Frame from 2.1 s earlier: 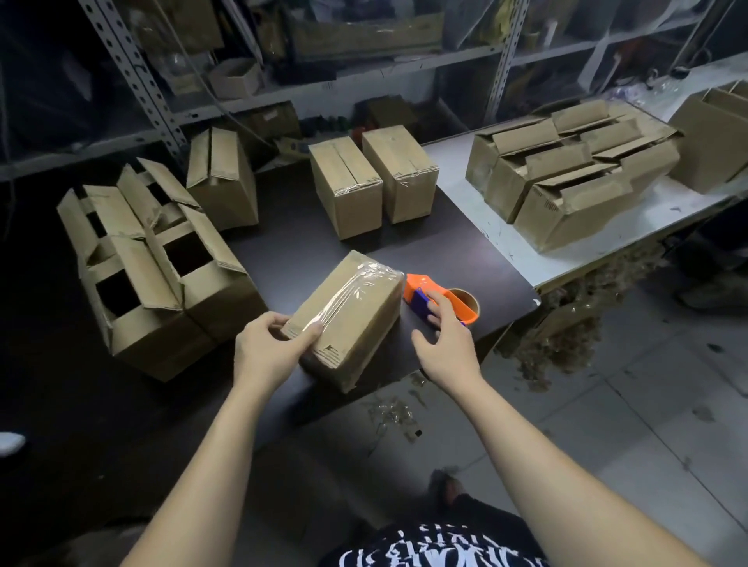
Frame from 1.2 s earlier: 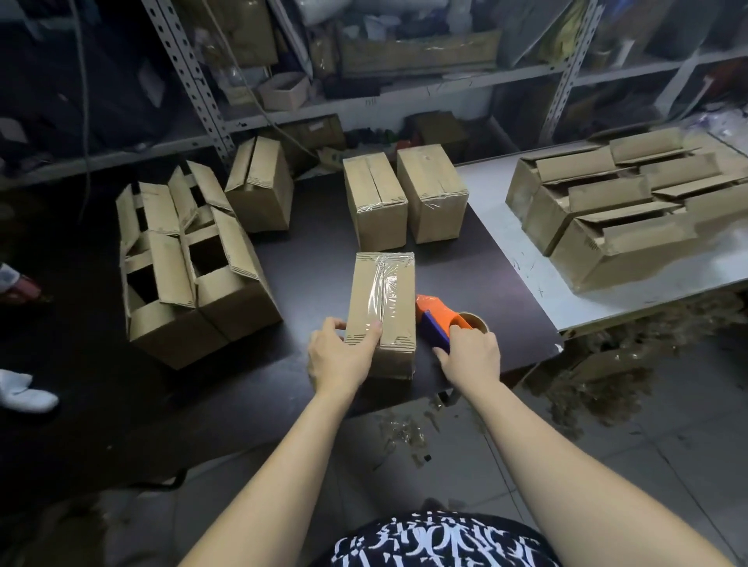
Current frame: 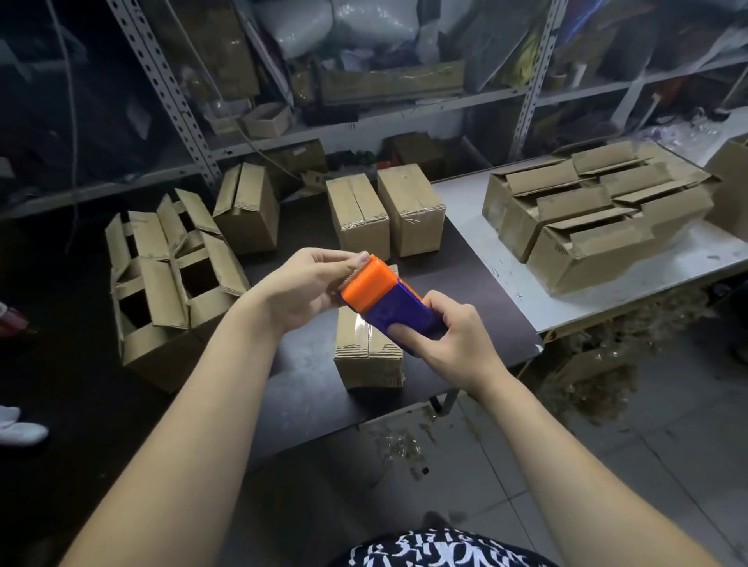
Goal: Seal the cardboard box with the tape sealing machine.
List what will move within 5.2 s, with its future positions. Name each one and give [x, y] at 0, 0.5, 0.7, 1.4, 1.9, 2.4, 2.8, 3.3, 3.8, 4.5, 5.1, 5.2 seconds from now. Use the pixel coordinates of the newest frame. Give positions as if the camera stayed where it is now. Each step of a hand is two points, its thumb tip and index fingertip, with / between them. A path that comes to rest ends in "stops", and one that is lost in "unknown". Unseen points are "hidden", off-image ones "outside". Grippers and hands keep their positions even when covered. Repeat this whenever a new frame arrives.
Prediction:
small cardboard box: [369, 341] [369, 341] [369, 341] [369, 341] [369, 341] [369, 341] [369, 341] [369, 341] [369, 341] [363, 325] stops
orange and blue tape dispenser: [392, 302] [391, 307] [420, 331] [459, 322] [424, 333] stops
left hand: [368, 260]/[374, 266] [366, 260]/[367, 259] [313, 212]/[314, 206] [403, 278]/[408, 275] [363, 303]/[368, 297] [338, 303]/[344, 300] [328, 331]/[327, 331] [324, 340]/[323, 343] [330, 347]/[331, 350] [332, 363]/[336, 352] [343, 357]/[345, 351] [344, 359]/[348, 352]
right hand: [389, 332]/[416, 327] [386, 333]/[415, 331] [414, 347]/[442, 353] [456, 313]/[463, 343] [421, 347]/[434, 338] [376, 344]/[376, 353] [412, 346]/[408, 354] [408, 338]/[409, 347] [401, 348]/[403, 349] [400, 367]/[401, 342] [404, 360]/[400, 350] [407, 359]/[402, 349]

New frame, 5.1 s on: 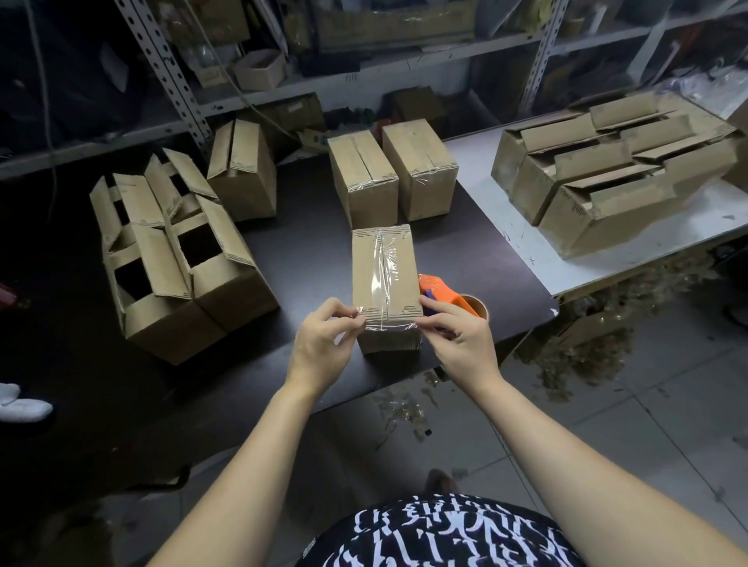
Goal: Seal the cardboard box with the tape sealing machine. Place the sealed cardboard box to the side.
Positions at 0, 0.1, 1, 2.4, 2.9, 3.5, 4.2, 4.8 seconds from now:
small cardboard box: [387, 288] [388, 287] [388, 284] [380, 277] [389, 235] [378, 203] stops
small cardboard box: [222, 263] [222, 263] [222, 263] [222, 263] [222, 263] [222, 263] [216, 254] [256, 250]
left hand: [358, 325]/[360, 319] [359, 327]/[364, 320] [361, 333]/[357, 323] [379, 320]/[357, 293] [379, 264]/[362, 244] [351, 221]/[327, 203] [202, 267]/[194, 259] [248, 261]/[230, 245]
right hand: [422, 327]/[418, 316] [425, 326]/[420, 315] [420, 331]/[428, 307] [412, 312]/[415, 291] [407, 249]/[415, 244] [383, 212]/[380, 192] [211, 253]/[228, 230] [277, 237]/[273, 226]

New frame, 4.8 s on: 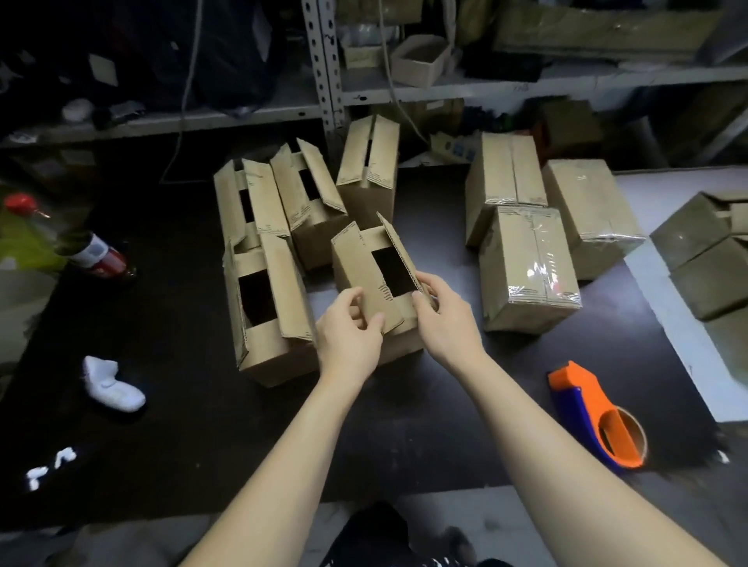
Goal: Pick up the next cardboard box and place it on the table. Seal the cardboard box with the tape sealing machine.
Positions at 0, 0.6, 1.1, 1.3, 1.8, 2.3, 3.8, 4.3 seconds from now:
orange and blue tape dispenser: [596, 417] [596, 417] [596, 417] [596, 417] [596, 417] [594, 410] [564, 375] [532, 360]
small cardboard box: [378, 286] [470, 381] [495, 407] [485, 411] [483, 405] [492, 401] [510, 439] [510, 439]
left hand: [380, 314]/[360, 286] [479, 403]/[400, 360] [448, 393]/[410, 358] [438, 395]/[416, 381] [441, 392]/[437, 349] [451, 385]/[435, 349] [573, 336]/[580, 349] [519, 309]/[521, 306]
right hand: [419, 294]/[413, 275] [548, 369]/[522, 355] [543, 436]/[560, 376] [523, 450]/[541, 387] [530, 420]/[541, 381] [569, 436]/[595, 427] [557, 443]/[603, 398] [528, 421]/[574, 392]

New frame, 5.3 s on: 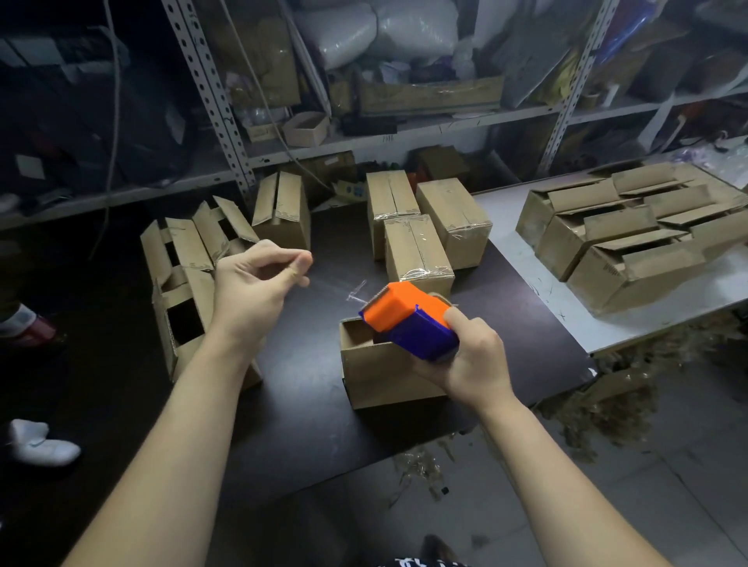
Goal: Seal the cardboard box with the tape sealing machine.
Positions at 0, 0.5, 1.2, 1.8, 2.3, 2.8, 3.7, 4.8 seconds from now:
orange and blue tape dispenser: [411, 320] [418, 302] [421, 297] [408, 308] [407, 314] [406, 314] [466, 319] [525, 361]
small cardboard box: [392, 365] [392, 365] [399, 358] [399, 357] [401, 356] [403, 355] [411, 341] [424, 336]
left hand: [307, 257]/[309, 254] [312, 287]/[309, 267] [366, 345]/[328, 286] [319, 328]/[314, 323] [323, 351]/[324, 356] [330, 338]/[332, 343] [365, 297]/[359, 297] [397, 296]/[368, 292]
right hand: [404, 361]/[432, 326] [419, 333]/[435, 281] [422, 321]/[433, 274] [401, 316]/[411, 290] [400, 324]/[410, 292] [398, 318]/[408, 287] [471, 311]/[467, 295] [532, 369]/[554, 361]

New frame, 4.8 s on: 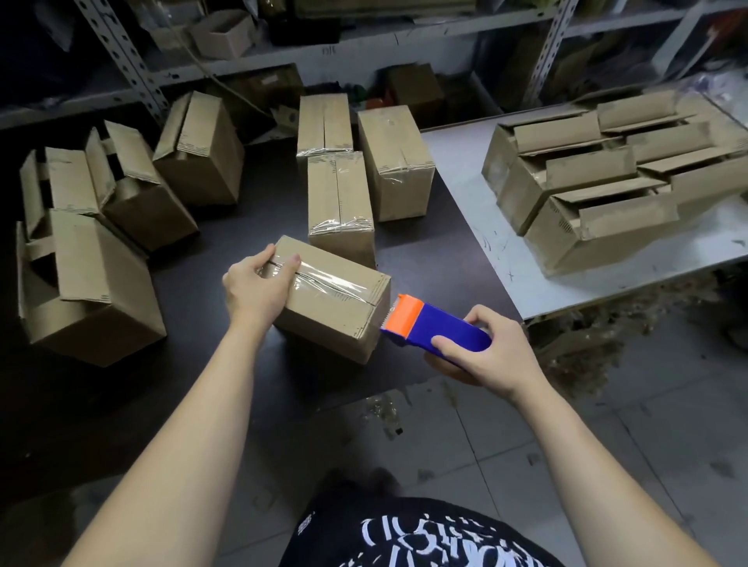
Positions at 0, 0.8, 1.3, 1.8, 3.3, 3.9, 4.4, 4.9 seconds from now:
orange and blue tape dispenser: [435, 331] [421, 327] [419, 299] [376, 301] [373, 322] [343, 287] [417, 287] [398, 318]
small cardboard box: [330, 298] [326, 298] [287, 313] [274, 319] [274, 319] [274, 319] [274, 319] [265, 317]
left hand: [296, 252]/[270, 245] [295, 251]/[269, 246] [237, 282]/[210, 288] [258, 308]/[256, 269] [224, 288]/[212, 281] [231, 277]/[223, 277] [141, 248]/[130, 251] [161, 283]/[152, 285]
right hand: [430, 344]/[459, 335] [421, 322]/[449, 344] [411, 331]/[441, 322] [380, 322]/[398, 330] [350, 344]/[384, 350] [328, 297]/[350, 320] [402, 295]/[418, 316] [314, 298]/[338, 305]

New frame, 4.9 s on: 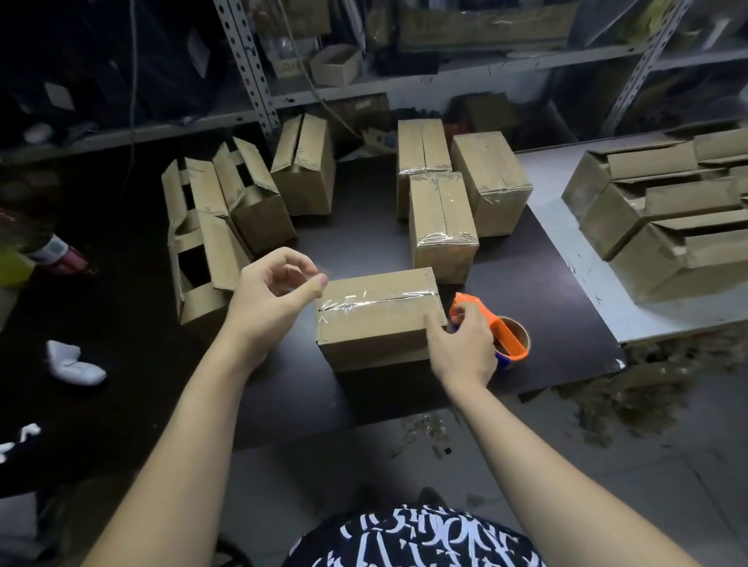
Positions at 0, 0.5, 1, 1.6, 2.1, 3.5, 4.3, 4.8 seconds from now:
small cardboard box: [380, 318] [362, 304] [354, 302] [340, 303] stops
left hand: [325, 278]/[318, 279] [287, 296]/[280, 293] [301, 283]/[293, 283] [298, 275]/[292, 284] [301, 293]/[292, 302] [281, 289]/[283, 299] [300, 309]/[300, 320] [303, 312]/[293, 298]
right hand: [432, 304]/[448, 313] [396, 284]/[428, 285] [383, 281]/[398, 257] [329, 300]/[331, 302] [351, 316]/[334, 307] [345, 324]/[348, 328] [365, 324]/[365, 333] [358, 333]/[370, 337]

